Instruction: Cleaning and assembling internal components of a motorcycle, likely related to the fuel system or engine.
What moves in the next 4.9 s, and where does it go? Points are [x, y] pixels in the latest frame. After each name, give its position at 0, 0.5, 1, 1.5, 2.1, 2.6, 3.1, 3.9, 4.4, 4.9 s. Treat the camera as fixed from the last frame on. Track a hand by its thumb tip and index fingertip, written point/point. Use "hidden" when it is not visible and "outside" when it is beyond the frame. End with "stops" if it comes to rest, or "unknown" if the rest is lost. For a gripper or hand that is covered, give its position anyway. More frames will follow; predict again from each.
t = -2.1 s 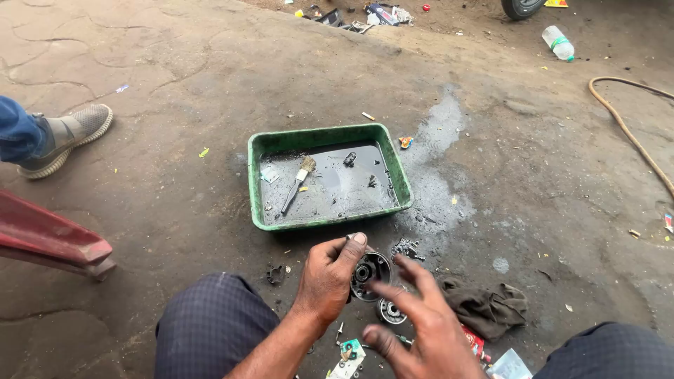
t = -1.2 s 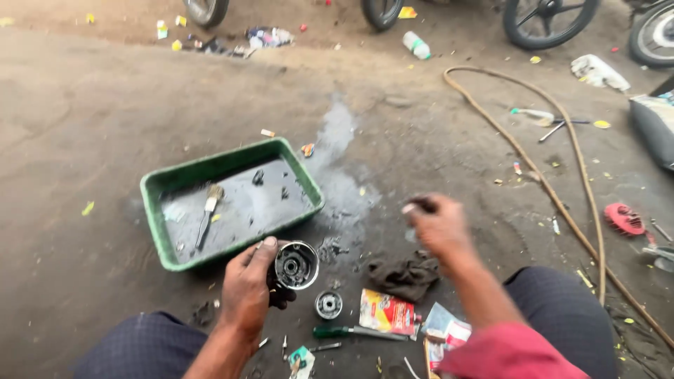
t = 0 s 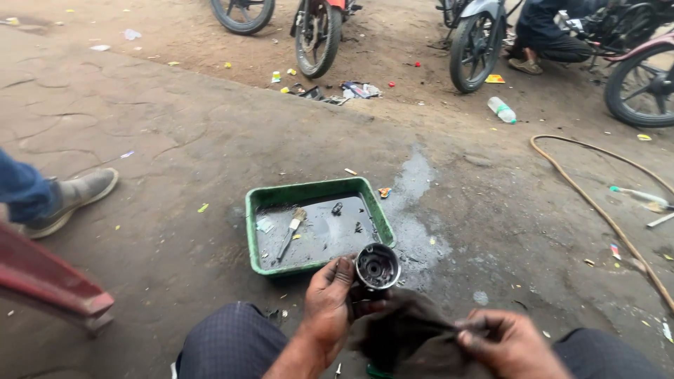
round metal motor housing: [376, 268] [378, 324] [349, 308] [355, 311] outside [280, 318] outside hidden hidden hidden
dark cloth rag: [411, 337] outside outside outside hidden hidden hidden outside stops
left hand: [342, 256]/[369, 255] [346, 321]/[365, 312] [323, 313]/[335, 300] [324, 313]/[342, 305] outside/[359, 377] [242, 338]/[252, 324] outside outside [262, 278]/[268, 270] [408, 373]/[394, 343]
right hand: [464, 340]/[460, 328] outside/[360, 369] outside/[353, 363] outside unknown

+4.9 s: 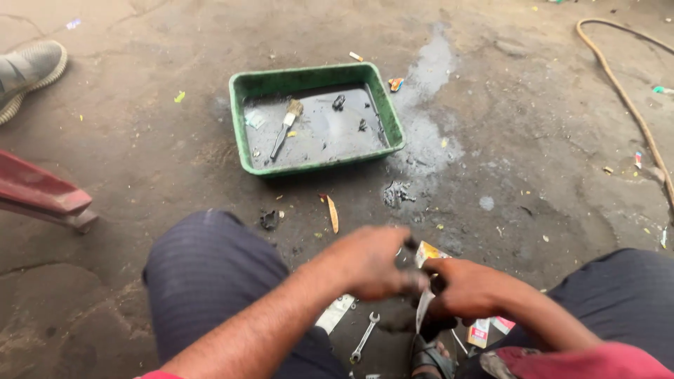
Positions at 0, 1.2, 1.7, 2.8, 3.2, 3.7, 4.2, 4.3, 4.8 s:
clear blister pack with white backing: [424, 307] [407, 225] [415, 223] [414, 220] [415, 225] [407, 216] [405, 204] [405, 203] [394, 201]
left hand: [425, 285]/[408, 254] [416, 215]/[398, 199] [406, 224]/[407, 221] [403, 207]/[405, 221] [407, 207]/[409, 221] [398, 203]/[403, 215] [393, 194]/[396, 206] [393, 195]/[395, 207] [383, 184]/[394, 196]
right hand: [429, 317]/[427, 291] [411, 254]/[406, 203] [404, 243]/[413, 204] [402, 245]/[409, 207] [408, 235]/[402, 211] [407, 231]/[396, 205] [396, 233]/[397, 195] [393, 231]/[397, 192] [400, 203]/[392, 191]

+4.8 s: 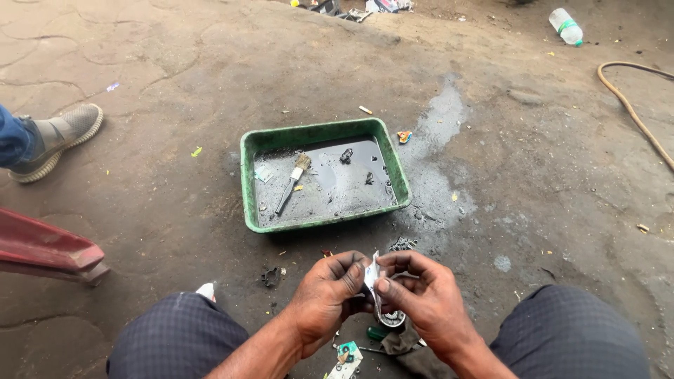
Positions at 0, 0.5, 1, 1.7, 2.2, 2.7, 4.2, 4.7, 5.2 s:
clear blister pack with white backing: [374, 279] [380, 270] [381, 268] [386, 264] [389, 264] [393, 263] [396, 275] [394, 275] [389, 275]
left hand: [363, 260]/[376, 272] [375, 293]/[374, 280] [368, 290]/[368, 287] [368, 287]/[362, 283] [371, 286]/[369, 279] [374, 285]/[374, 280] [382, 288]/[380, 287] [381, 289]/[374, 287] [379, 283]/[370, 284]
right hand: [380, 282]/[377, 264] [387, 257]/[384, 264] [384, 261]/[388, 265] [385, 262]/[399, 266] [392, 258]/[403, 265] [396, 261]/[407, 265] [401, 268]/[407, 273] [397, 269]/[401, 277] [397, 267]/[397, 280]

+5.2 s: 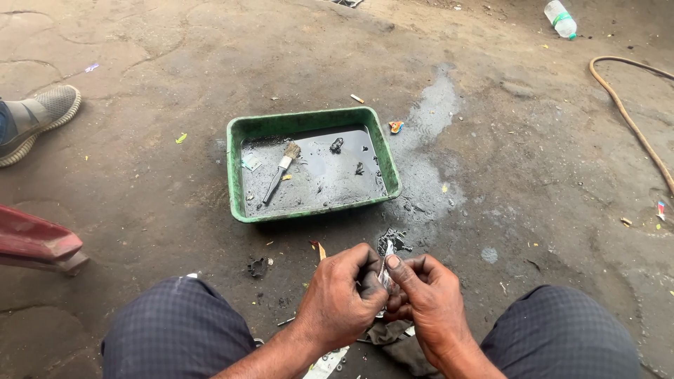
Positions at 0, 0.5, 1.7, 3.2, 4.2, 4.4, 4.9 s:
clear blister pack with white backing: [386, 267] [392, 262] [391, 260] [376, 262] [388, 259] [392, 252] [373, 255]
left hand: [377, 275]/[367, 277] [377, 275]/[377, 272] [371, 272]/[369, 279] [376, 278]/[367, 278] [357, 259]/[359, 268] [357, 255]/[361, 264] [370, 263]/[359, 254]
right hand: [395, 260]/[394, 272] [402, 251]/[401, 261] [393, 255]/[408, 266] [389, 278]/[388, 270] [427, 255]/[417, 259] [433, 253]/[425, 259] [406, 265]/[398, 269]

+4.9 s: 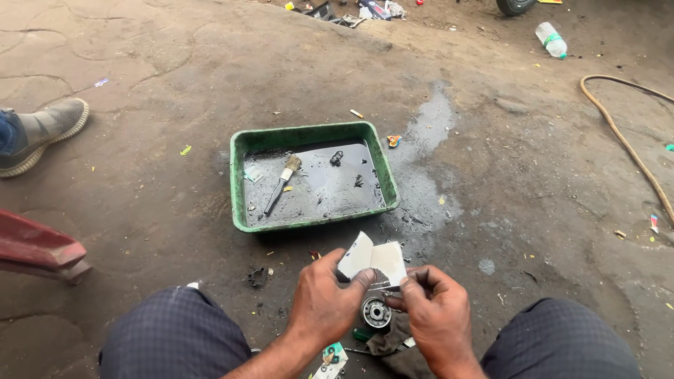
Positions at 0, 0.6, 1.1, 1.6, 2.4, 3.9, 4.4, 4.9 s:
clear blister pack with white backing: [375, 267] [367, 270] [358, 280] [354, 277] [363, 283] [364, 288] [356, 283] [297, 366]
left hand: [372, 275]/[361, 267] [354, 252]/[354, 250] [362, 266]/[356, 266] [364, 284]/[367, 273] [358, 266]/[364, 256] [362, 286]/[374, 283] [321, 264]/[310, 232] [265, 217]/[257, 202]
right hand: [407, 277]/[399, 282] [409, 279]/[401, 286] [371, 296]/[378, 270] [375, 293]/[380, 281] [411, 272]/[409, 259] [383, 276]/[385, 277] [371, 279]/[375, 274] [318, 355]/[322, 347]

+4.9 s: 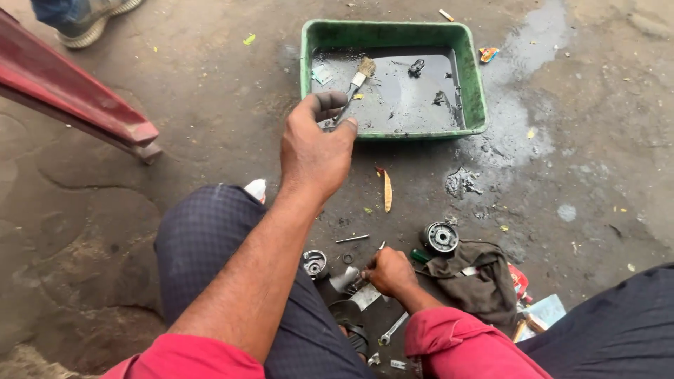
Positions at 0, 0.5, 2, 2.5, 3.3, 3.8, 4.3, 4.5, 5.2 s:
clear blister pack with white backing: [350, 281] [340, 275] [340, 275] [340, 275] [340, 275] [340, 275] [343, 268] [355, 234] [382, 209]
small metal replacement part: hidden hidden hidden hidden [362, 264] [368, 251] hidden hidden hidden
right hand: [364, 275]/[368, 268] [368, 239]/[365, 233] [352, 289]/[354, 285] [358, 289]/[352, 278] [366, 257]/[366, 253] [372, 244]/[368, 235] [357, 260]/[357, 254] [371, 227]/[373, 223] [409, 225]/[422, 222]

